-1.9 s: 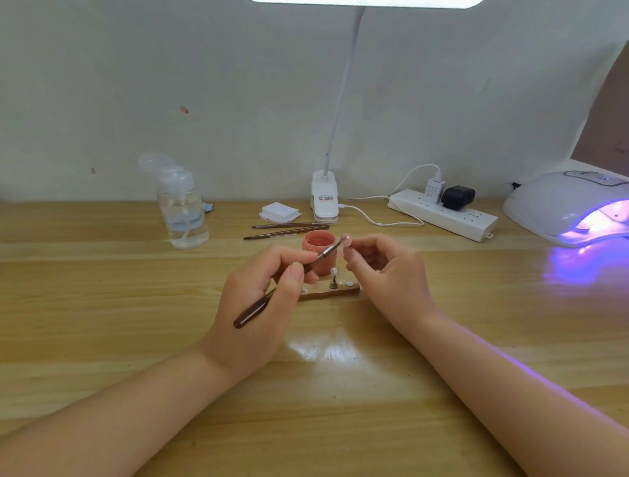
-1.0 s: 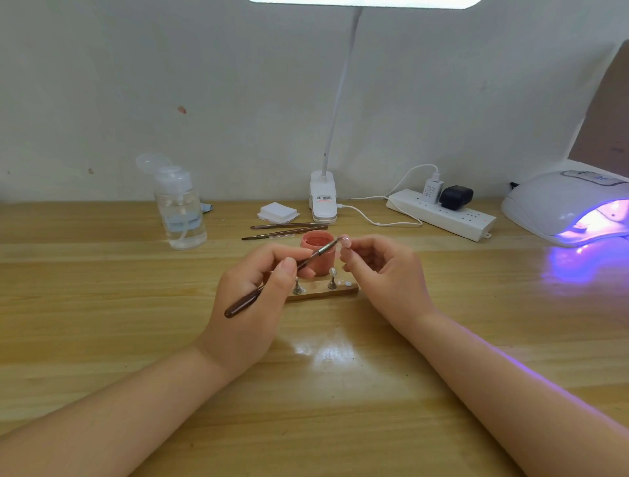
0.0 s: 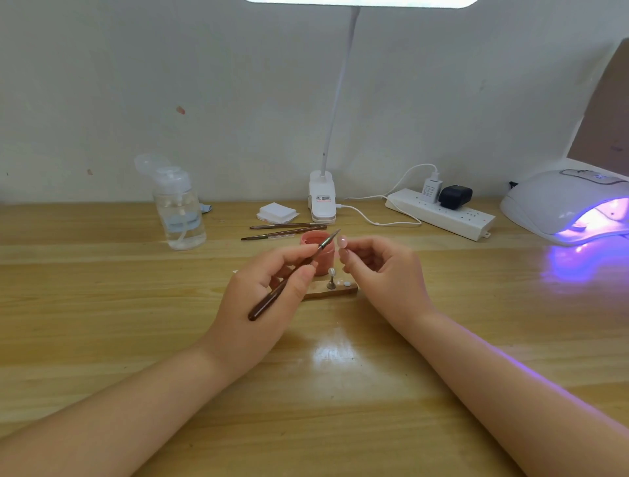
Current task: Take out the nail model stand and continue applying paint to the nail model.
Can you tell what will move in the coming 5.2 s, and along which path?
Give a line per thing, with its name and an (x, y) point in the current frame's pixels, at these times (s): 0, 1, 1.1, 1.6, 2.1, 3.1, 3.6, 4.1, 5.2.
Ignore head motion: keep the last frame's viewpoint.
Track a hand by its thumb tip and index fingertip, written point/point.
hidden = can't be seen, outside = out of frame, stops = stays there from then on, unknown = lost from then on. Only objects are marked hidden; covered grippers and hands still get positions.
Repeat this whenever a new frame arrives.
brown-handled nail brush: (293, 276) (284, 277) (283, 274) (285, 282) (288, 277) (284, 278) (291, 288) (277, 271) (272, 265)
nail model tip on metal peg: (343, 244) (344, 244) (344, 243) (345, 243) (344, 244) (347, 244) (350, 242) (360, 251) (359, 265)
left hand: (311, 267)/(325, 247) (294, 261)/(315, 254) (291, 258)/(313, 250) (296, 263)/(318, 257) (306, 263)/(324, 249) (293, 260)/(316, 257) (301, 269)/(324, 264) (285, 253)/(310, 247) (283, 252)/(296, 247)
right hand: (340, 252)/(337, 247) (341, 252)/(337, 248) (340, 251)/(337, 248) (340, 252)/(338, 248) (341, 252)/(338, 248) (342, 252)/(340, 247) (344, 250)/(345, 248) (353, 256)/(358, 260) (354, 278)/(374, 283)

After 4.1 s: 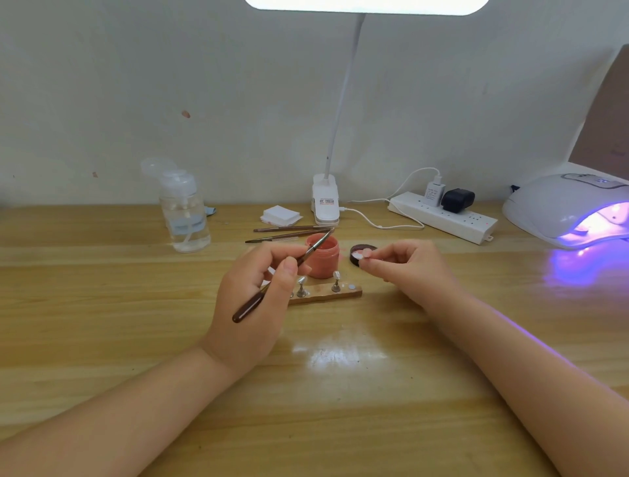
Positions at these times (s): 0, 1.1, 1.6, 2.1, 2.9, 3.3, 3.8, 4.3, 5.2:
brown-handled nail brush: (284, 274) (279, 268) (281, 268) (284, 269) (302, 198) (304, 209) (261, 210) (261, 238) (287, 295)
nail model tip on metal peg: (365, 254) (363, 268) (363, 264) hidden hidden hidden hidden hidden hidden
nail model tip on metal peg: (336, 281) (336, 281) (347, 274) (340, 278) (336, 264) (338, 263) stops
left hand: (292, 256)/(317, 250) (289, 256)/(302, 250) (288, 255)/(300, 249) (293, 256)/(304, 252) (301, 203)/(301, 212) (308, 212)/(308, 223) (266, 204)/(269, 211) (275, 233)/(285, 229) (303, 281)/(324, 262)
right hand: (358, 259)/(362, 263) (359, 280)/(379, 286) (336, 277)/(349, 277) (341, 271)/(338, 274) (338, 274)/(335, 274) (338, 276)/(337, 276) (338, 277)/(337, 278) (340, 272)/(334, 270) (342, 268)/(339, 267)

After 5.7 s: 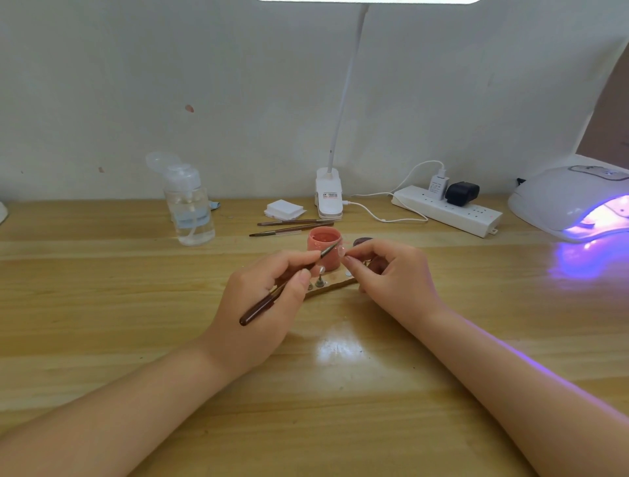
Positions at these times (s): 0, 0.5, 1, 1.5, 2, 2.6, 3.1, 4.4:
left hand: (308, 272)/(327, 253) (305, 271)/(325, 256) (290, 262)/(313, 253) (300, 275)/(320, 267) (305, 271)/(328, 253) (309, 280)/(330, 267) (319, 272)/(333, 274) (300, 272)/(318, 272)

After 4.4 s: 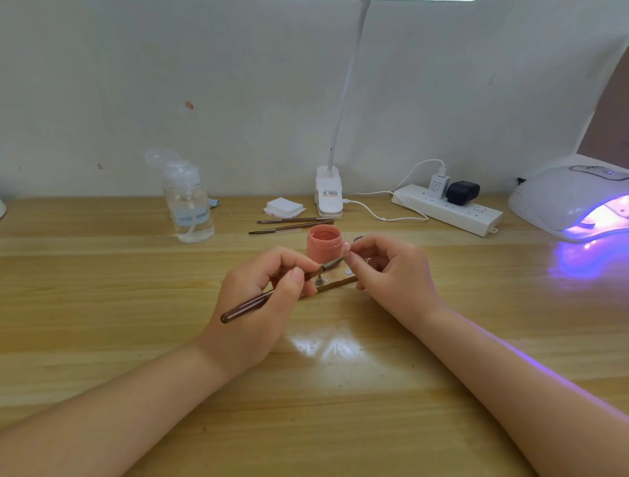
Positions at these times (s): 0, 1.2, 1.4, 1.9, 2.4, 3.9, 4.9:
brown-handled nail brush: (281, 289) (282, 281) (292, 284) (285, 279) (297, 181) (286, 267) (290, 282)
left hand: (299, 269)/(317, 269) (302, 262)/(318, 258) (309, 271)/(327, 262) (304, 265)/(323, 258) (312, 176)/(311, 199) (306, 253)/(321, 240) (312, 264)/(325, 259)

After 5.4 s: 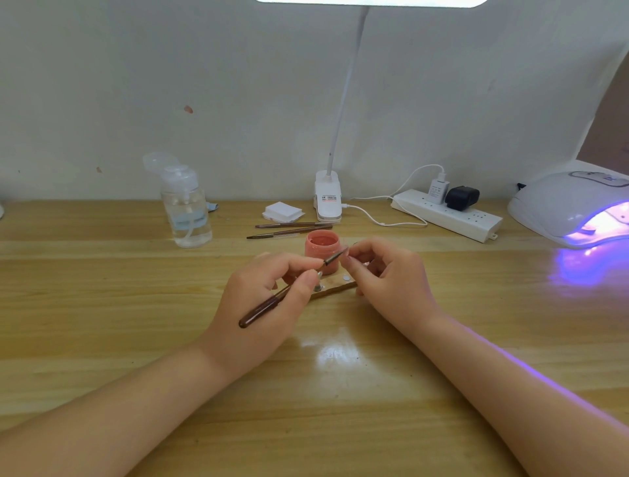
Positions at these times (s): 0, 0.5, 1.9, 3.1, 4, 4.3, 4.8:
brown-handled nail brush: (293, 287) (280, 295) (288, 298) (296, 291) (274, 209) (307, 194) (282, 186)
left hand: (313, 272)/(330, 265) (303, 273)/(318, 277) (310, 281)/(325, 273) (319, 279)/(336, 264) (294, 207)/(300, 219) (309, 194)/(302, 211) (288, 189)/(294, 201)

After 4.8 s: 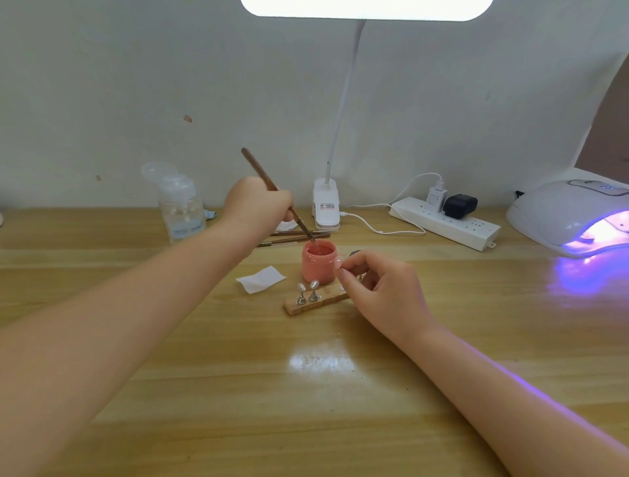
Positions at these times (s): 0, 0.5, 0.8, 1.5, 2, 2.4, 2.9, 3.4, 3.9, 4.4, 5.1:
brown-handled nail brush: (279, 196) (258, 211) (249, 217) (250, 230) (263, 256) (284, 300) (276, 300) (280, 296) (287, 300) (277, 307) (280, 304)
left hand: (285, 199)/(291, 211) (269, 211)/(272, 216) (259, 219)/(263, 222) (261, 227)/(263, 230) (276, 242)/(286, 243) (303, 287)/(322, 274) (295, 280)/(310, 274) (300, 281)/(315, 271) (307, 288)/(326, 278) (301, 291)/(316, 288) (300, 287)/(316, 285)

